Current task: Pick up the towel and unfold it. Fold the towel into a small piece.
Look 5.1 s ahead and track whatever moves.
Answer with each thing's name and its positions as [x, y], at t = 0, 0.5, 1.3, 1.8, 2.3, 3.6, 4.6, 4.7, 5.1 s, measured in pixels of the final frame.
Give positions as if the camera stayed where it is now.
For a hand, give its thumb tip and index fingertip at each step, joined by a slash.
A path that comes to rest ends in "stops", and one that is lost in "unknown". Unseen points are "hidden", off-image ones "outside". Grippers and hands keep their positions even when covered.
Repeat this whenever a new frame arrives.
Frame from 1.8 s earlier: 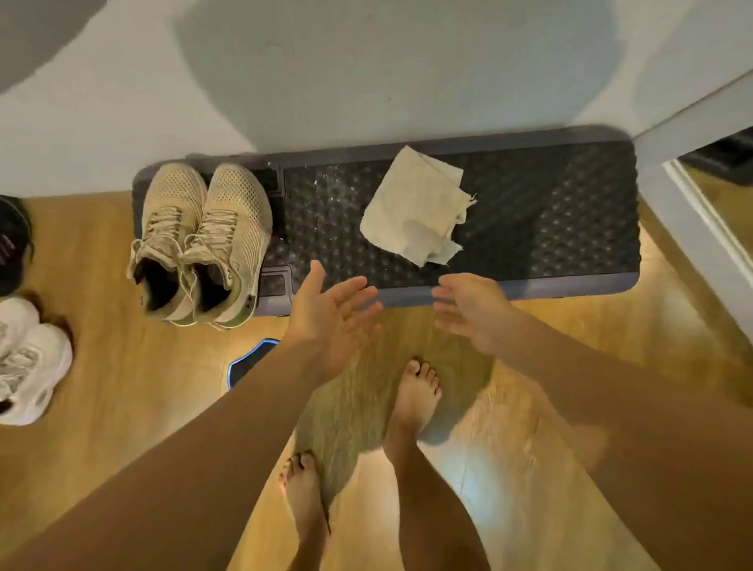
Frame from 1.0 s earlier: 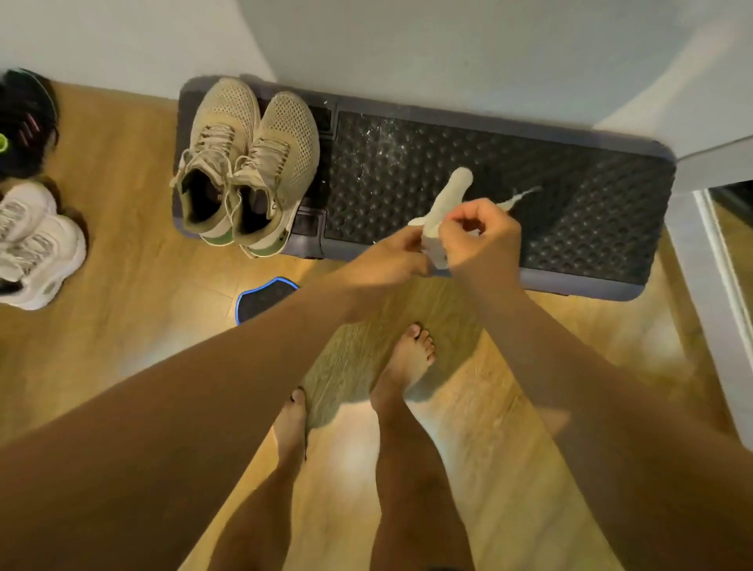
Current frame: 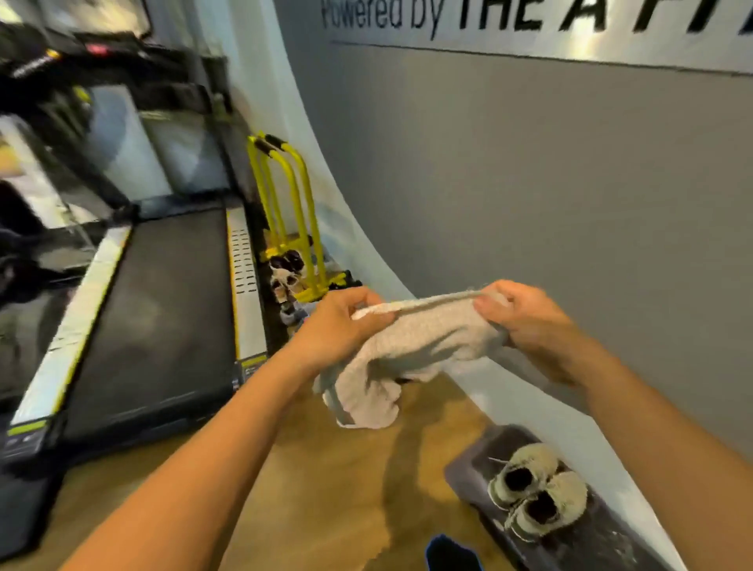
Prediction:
small off-white towel: [406, 347] [130, 416] outside outside outside outside outside outside outside
left hand: [394, 315]/[386, 323] outside outside outside outside outside outside outside outside
right hand: [474, 301]/[474, 312] [196, 289]/[197, 292] outside outside [10, 162]/outside outside outside outside outside

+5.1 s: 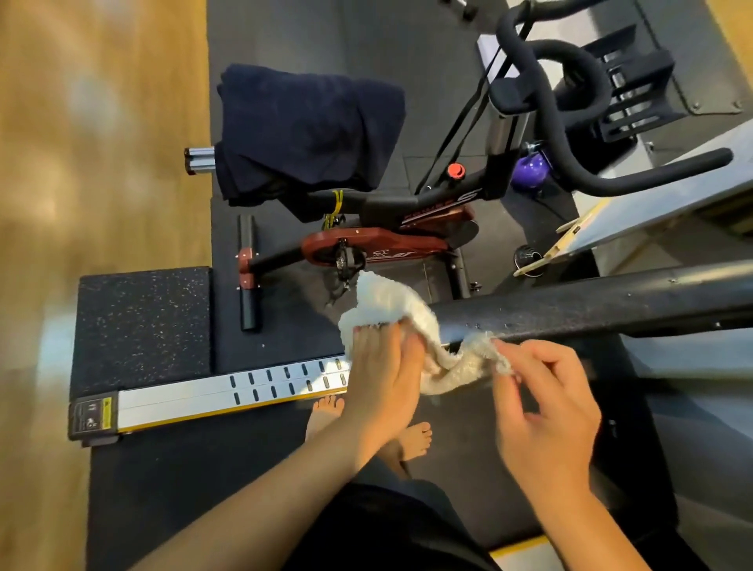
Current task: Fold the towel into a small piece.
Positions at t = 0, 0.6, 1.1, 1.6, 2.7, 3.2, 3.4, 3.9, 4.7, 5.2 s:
small off-white towel: [418, 330] [411, 352] [432, 365] [447, 405] [335, 334] [265, 332] [247, 343] [163, 339] [169, 333] [183, 303]
left hand: [409, 331]/[414, 336] [381, 339]/[386, 321] [391, 349]/[400, 343] [392, 398]/[373, 423] [329, 239]/[376, 259] [265, 250]/[312, 279] [171, 279]/[207, 269] outside/[33, 280] outside/[16, 347] [140, 306]/[191, 298]
right hand: [508, 366]/[497, 340] [521, 383]/[511, 370] [511, 366]/[530, 364] [531, 392]/[531, 388] [364, 408]/[376, 341] [292, 382]/[288, 340] [315, 304]/[304, 310] [319, 252]/[222, 277] [263, 309]/[262, 281] [216, 360]/[166, 291]

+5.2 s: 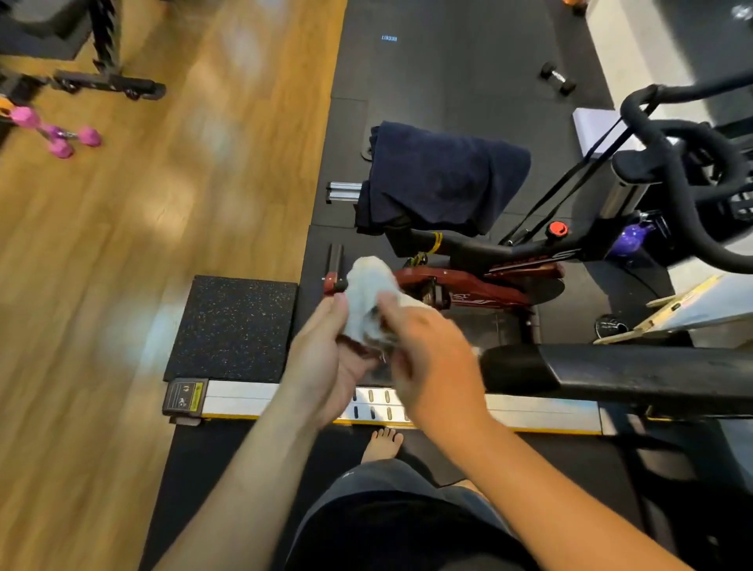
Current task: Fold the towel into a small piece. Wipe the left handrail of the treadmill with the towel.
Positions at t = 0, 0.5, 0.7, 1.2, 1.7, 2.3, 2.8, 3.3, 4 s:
small off-white towel: [374, 300] [441, 337] [491, 377] [606, 428] [605, 394] [602, 399] [607, 398] [592, 404] [557, 418]
left hand: [341, 297]/[369, 299] [405, 347]/[432, 338] [466, 368]/[480, 357] [607, 430]/[608, 418] [549, 347]/[561, 331] [530, 332]/[558, 339] [555, 361]/[558, 314] [506, 416]/[555, 390] [513, 387]/[542, 373]
right hand: [388, 353]/[379, 287] [466, 323]/[485, 281] [509, 369]/[515, 336] [629, 419]/[630, 396] [621, 380]/[631, 365] [627, 407]/[616, 379] [636, 406]/[622, 376] [610, 417]/[606, 381] [578, 356]/[560, 349]

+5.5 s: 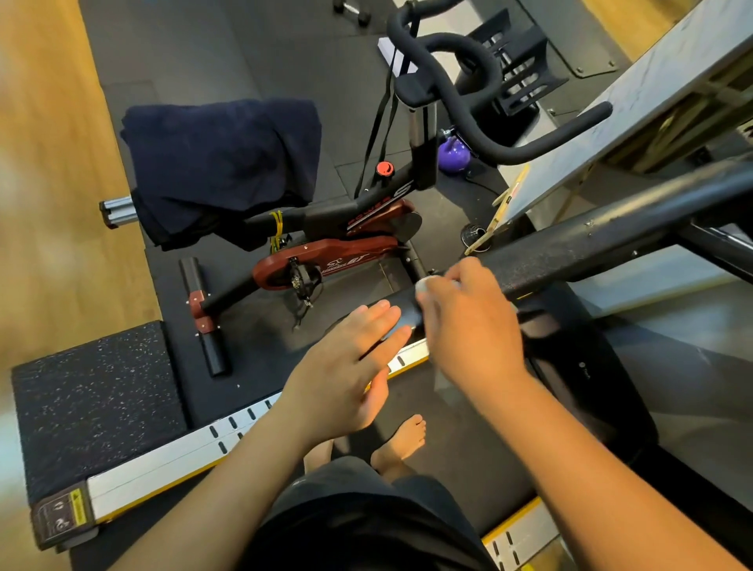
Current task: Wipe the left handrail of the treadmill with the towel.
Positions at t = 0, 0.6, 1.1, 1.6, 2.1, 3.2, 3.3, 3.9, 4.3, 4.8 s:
small off-white towel: [425, 290] [423, 354] [424, 376] [442, 363] [416, 362] [461, 338] [447, 343] [387, 379] [450, 355] [455, 355]
left hand: [376, 366]/[397, 324] [375, 367]/[400, 324] [369, 364]/[391, 329] [373, 362]/[387, 331] [360, 367]/[370, 339] [361, 368]/[371, 341] [358, 368]/[368, 330] [357, 434]/[359, 396] [356, 456]/[353, 418] [350, 417]/[356, 394]
right hand: [426, 300]/[429, 301] [435, 347]/[424, 316] [447, 354]/[434, 318] [453, 337]/[443, 309] [424, 348]/[414, 322] [489, 317]/[501, 297] [466, 326]/[477, 306] [401, 368]/[402, 350] [467, 338]/[471, 318] [491, 321]/[499, 308]

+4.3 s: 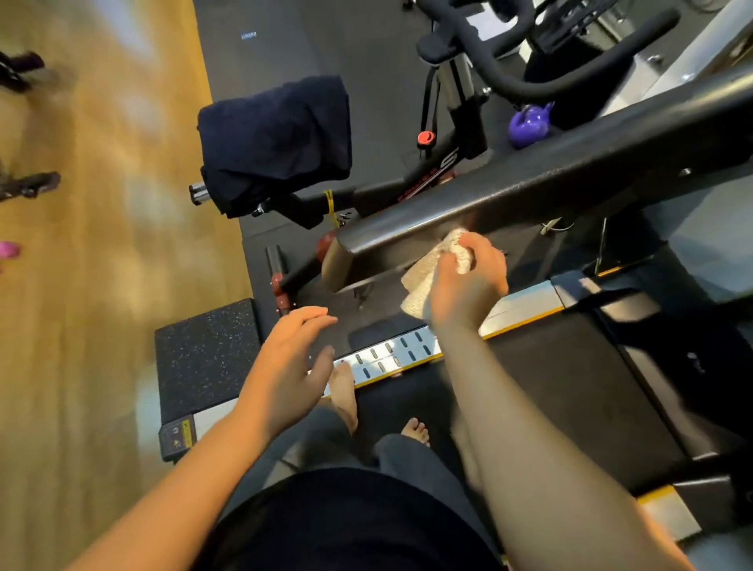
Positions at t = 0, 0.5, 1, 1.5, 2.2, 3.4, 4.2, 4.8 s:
small off-white towel: [431, 277] [431, 273] [398, 295] [423, 285] [336, 317] [331, 285] [342, 227] [359, 210]
left hand: [327, 352]/[332, 325] [320, 315]/[327, 298] [300, 315]/[311, 297] [306, 324]/[315, 310] [304, 324]/[313, 309] [331, 314]/[321, 263] [324, 221]/[346, 224] [345, 215]/[349, 226]
right hand: [448, 260]/[452, 239] [466, 237]/[474, 223] [430, 276]/[435, 261] [450, 267]/[463, 252] [356, 296]/[367, 281] [334, 271]/[347, 269] [369, 248]/[359, 249] [379, 234]/[362, 218]

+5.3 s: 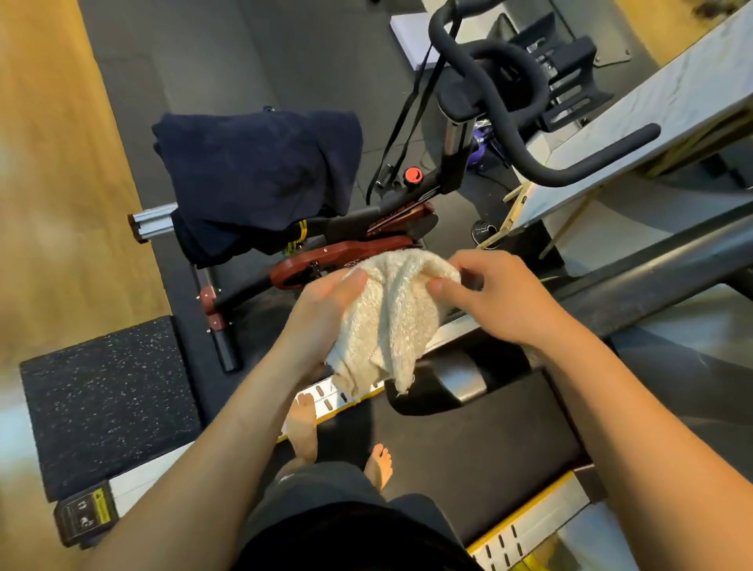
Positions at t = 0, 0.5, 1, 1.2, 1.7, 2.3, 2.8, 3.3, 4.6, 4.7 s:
small off-white towel: [388, 316] [374, 291] [364, 289] [378, 296] [439, 324] [456, 338] [465, 345] [478, 337] [464, 323] [460, 325]
left hand: [366, 271]/[380, 276] [369, 281]/[358, 261] [313, 257]/[354, 269] [329, 283]/[355, 276] [416, 345]/[427, 316] [483, 358]/[488, 344] [470, 334]/[465, 320] [501, 373]/[491, 323] [505, 353]/[485, 305] [506, 372]/[489, 317]
right hand: [428, 283]/[444, 293] [391, 242]/[399, 247] [405, 264]/[393, 261] [423, 277]/[418, 265] [482, 311]/[464, 272] [512, 344]/[477, 317] [519, 409]/[507, 354] [514, 376]/[490, 336] [530, 353]/[509, 328] [530, 337]/[502, 316]

